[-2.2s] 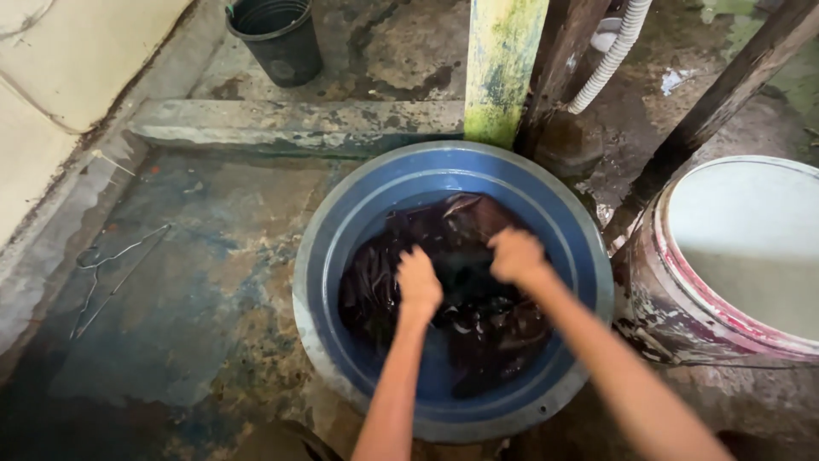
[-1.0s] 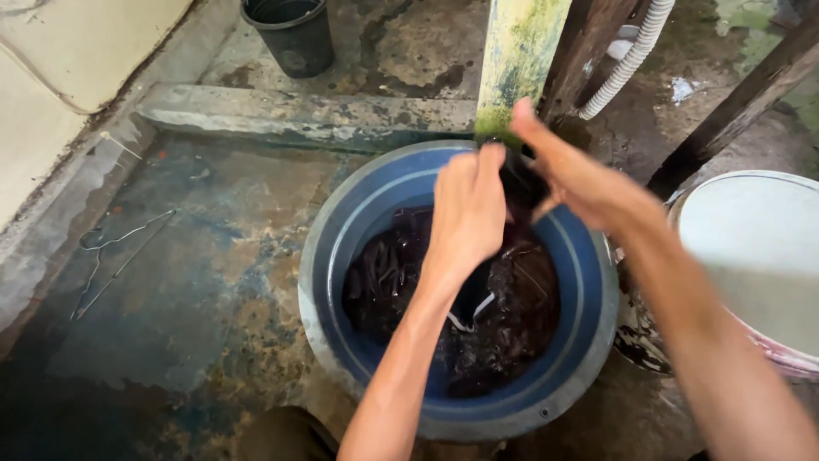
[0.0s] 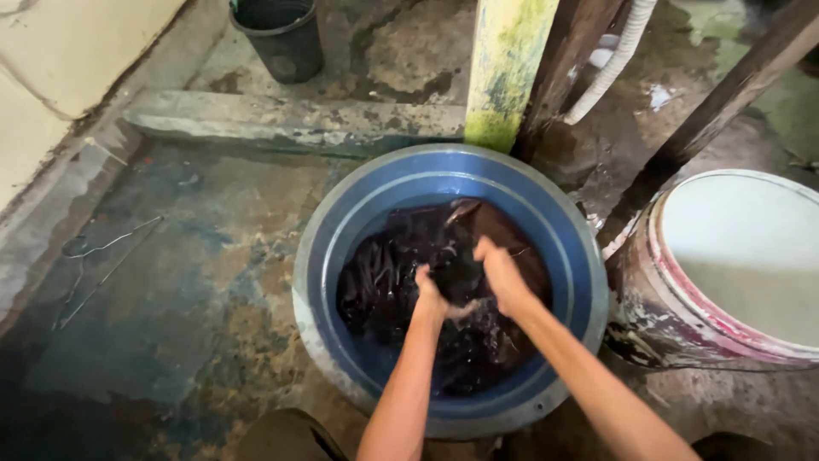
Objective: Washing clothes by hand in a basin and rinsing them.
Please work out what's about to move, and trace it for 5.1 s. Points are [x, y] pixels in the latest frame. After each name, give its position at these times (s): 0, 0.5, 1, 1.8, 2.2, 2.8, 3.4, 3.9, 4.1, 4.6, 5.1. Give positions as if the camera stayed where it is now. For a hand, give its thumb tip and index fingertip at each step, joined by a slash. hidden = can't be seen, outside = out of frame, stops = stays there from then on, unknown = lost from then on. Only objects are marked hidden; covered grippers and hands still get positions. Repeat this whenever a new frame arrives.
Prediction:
black garment with white trim: [458, 275] [457, 227] [435, 268] [446, 262] [444, 277] [465, 269] [447, 276] [454, 268] [468, 224] [474, 255] [443, 283]
left hand: [437, 257]/[466, 267] [426, 220]/[454, 228] [434, 298]/[453, 309] [444, 268]/[455, 277] [441, 293]/[458, 313] [472, 271]/[463, 275] [442, 287]/[449, 298] [445, 262]/[441, 259] [462, 190]/[452, 178] [497, 264]/[477, 229] [432, 291]/[437, 298]
right hand: [480, 247]/[468, 257] [476, 190]/[492, 189] [452, 311]/[447, 299] [451, 282]/[456, 265] [450, 289]/[460, 282] [487, 263]/[493, 270] [452, 303]/[454, 298] [475, 277]/[476, 289] [501, 227]/[495, 223] [456, 229]/[467, 222] [443, 313]/[452, 298]

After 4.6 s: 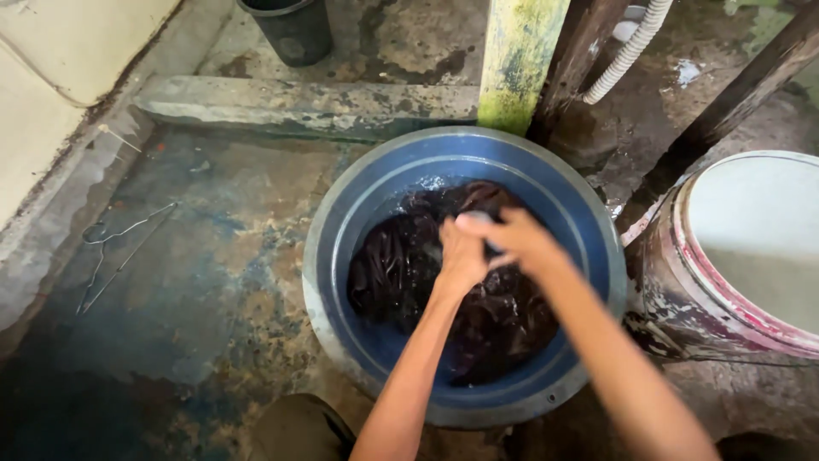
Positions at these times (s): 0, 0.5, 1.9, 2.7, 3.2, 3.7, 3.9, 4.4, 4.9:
black garment with white trim: [484, 250] [453, 276] [457, 292] [509, 234] [461, 261] [472, 274] [485, 265] stops
left hand: [508, 259]/[488, 223] [442, 285]/[448, 291] [446, 264]/[467, 272] [509, 207]/[513, 181] [444, 248]/[444, 237] [457, 278]/[467, 298] [461, 255]/[482, 263] [473, 254]/[477, 268] [433, 233]/[476, 223]
right hand: [465, 224]/[477, 215] [453, 306]/[463, 292] [463, 283]/[467, 288] [492, 203]/[523, 171] [470, 260]/[484, 243] [476, 280]/[481, 267] [510, 231]/[499, 238] [512, 231]/[488, 247] [485, 253]/[482, 242]

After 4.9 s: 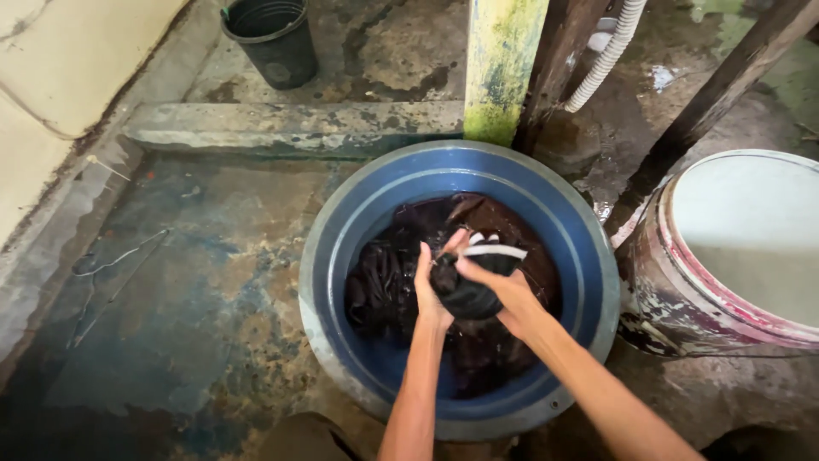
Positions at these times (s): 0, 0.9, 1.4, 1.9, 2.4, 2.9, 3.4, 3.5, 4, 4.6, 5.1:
black garment with white trim: [473, 279] [496, 295] [499, 293] outside [702, 238] [678, 240] [678, 240] [678, 240] hidden hidden hidden
brown garment: [514, 237] [514, 237] [514, 237] [514, 237] [514, 237] [506, 258] [527, 248] [520, 253] [520, 247] [521, 241] [522, 195]
left hand: [420, 245]/[462, 233] [509, 284]/[492, 287] [511, 279]/[497, 280] [497, 290]/[483, 273] [482, 337]/[475, 298] [468, 338]/[467, 333] [482, 251]/[482, 253] [478, 234]/[478, 236] [420, 211]/[412, 196] [479, 308]/[460, 297] [425, 140]/[448, 138]
right hand: [471, 263]/[469, 252] [478, 333]/[485, 309] [479, 331]/[489, 304] [779, 168]/[794, 162] [664, 248]/[678, 240] [676, 216]/[703, 209] [470, 315]/[475, 281] [464, 308]/[474, 290] [565, 183]/[544, 173] [615, 146]/[608, 115] [698, 120]/[685, 103]

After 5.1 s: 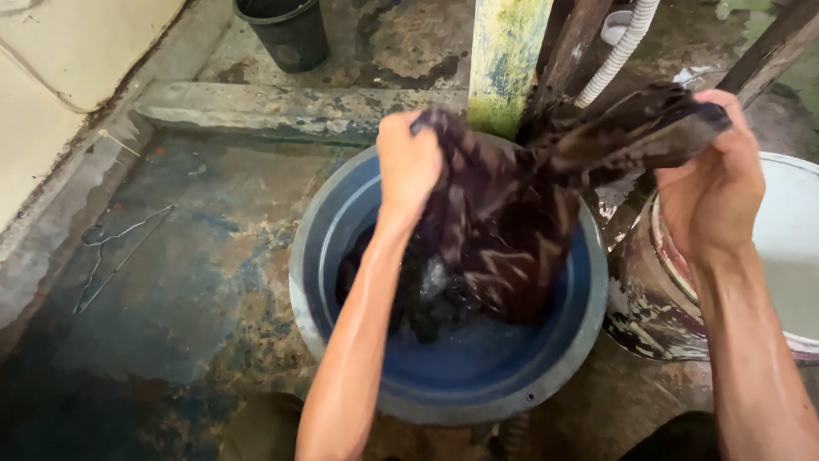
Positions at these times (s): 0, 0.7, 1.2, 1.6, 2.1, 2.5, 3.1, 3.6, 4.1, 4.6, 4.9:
brown garment: [525, 192] [515, 230] [569, 197] [477, 249] [477, 243] [470, 247] [481, 235] [466, 248] [465, 240] [477, 241] [476, 232]
left hand: [433, 133]/[456, 132] [471, 262]/[489, 273] [431, 140]/[458, 137] [455, 272]/[451, 289] [479, 286]/[497, 295] [460, 278]/[501, 295] [451, 184]/[473, 184] [451, 249]/[441, 259] [493, 250]/[508, 266] [500, 259]/[491, 251] [512, 276]/[511, 271]
right hand: [708, 125]/[696, 107] [540, 195]/[523, 175] [677, 156]/[617, 134] [491, 291]/[484, 281] [486, 319]/[479, 288] [490, 280]/[478, 270] [558, 283]/[541, 282] [492, 345]/[488, 321] [507, 285]/[519, 284] [527, 260]/[505, 269] [519, 271]/[544, 266]

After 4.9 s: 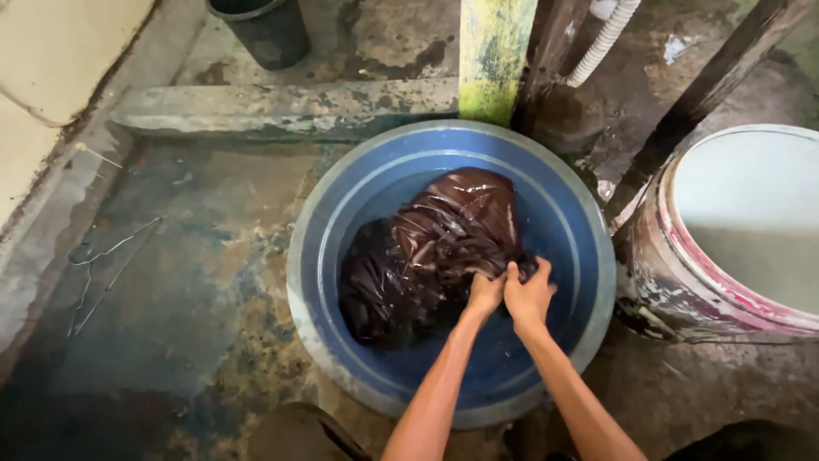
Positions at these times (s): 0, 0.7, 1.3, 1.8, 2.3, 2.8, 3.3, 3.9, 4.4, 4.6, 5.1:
brown garment: [463, 230] [461, 234] [470, 236] [474, 252] [489, 242] [484, 261] [503, 264] [466, 273] [489, 284] [503, 284] [478, 246]
left hand: [505, 269]/[504, 264] [478, 252]/[492, 264] [511, 281]/[512, 270] [472, 290]/[490, 293] [461, 269]/[480, 269] [531, 283]/[523, 280] [512, 278]/[497, 282] [474, 277]/[501, 271] [456, 279]/[463, 287] [462, 237]/[475, 243] [403, 164]/[408, 159]
right hand: [512, 265]/[538, 258] [486, 281]/[488, 276] [486, 255]/[492, 276] [480, 292]/[483, 288] [497, 270]/[502, 278] [479, 260]/[492, 270] [501, 218]/[498, 218] [447, 302]/[444, 250] [494, 266]/[496, 257] [499, 257]/[490, 252] [501, 242]/[503, 207]

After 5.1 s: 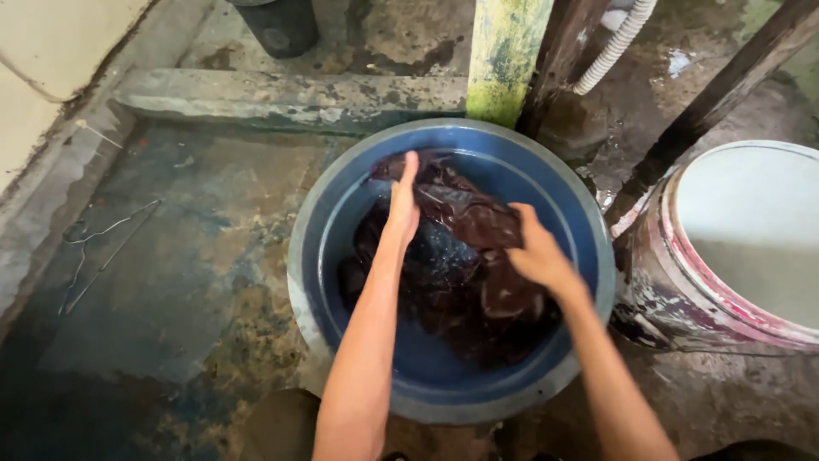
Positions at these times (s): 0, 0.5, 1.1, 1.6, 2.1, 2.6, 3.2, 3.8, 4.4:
brown garment: [484, 243] [473, 266] [473, 270] [482, 288] [493, 304] [489, 296] [544, 151] [494, 184] [444, 247]
left hand: [413, 159]/[417, 154] [450, 264]/[446, 280] [465, 240]/[470, 242] [472, 280]/[478, 273] [452, 242]/[473, 247] [453, 219]/[482, 228] [530, 292]/[522, 260] [426, 124]/[425, 107] [479, 280]/[448, 276]
right hand: [507, 240]/[510, 206] [462, 283]/[462, 266] [489, 241]/[491, 251] [471, 272]/[470, 247] [464, 251]/[469, 261] [483, 248]/[479, 260] [612, 46]/[605, 39] [545, 254]/[545, 223] [492, 266]/[520, 234]

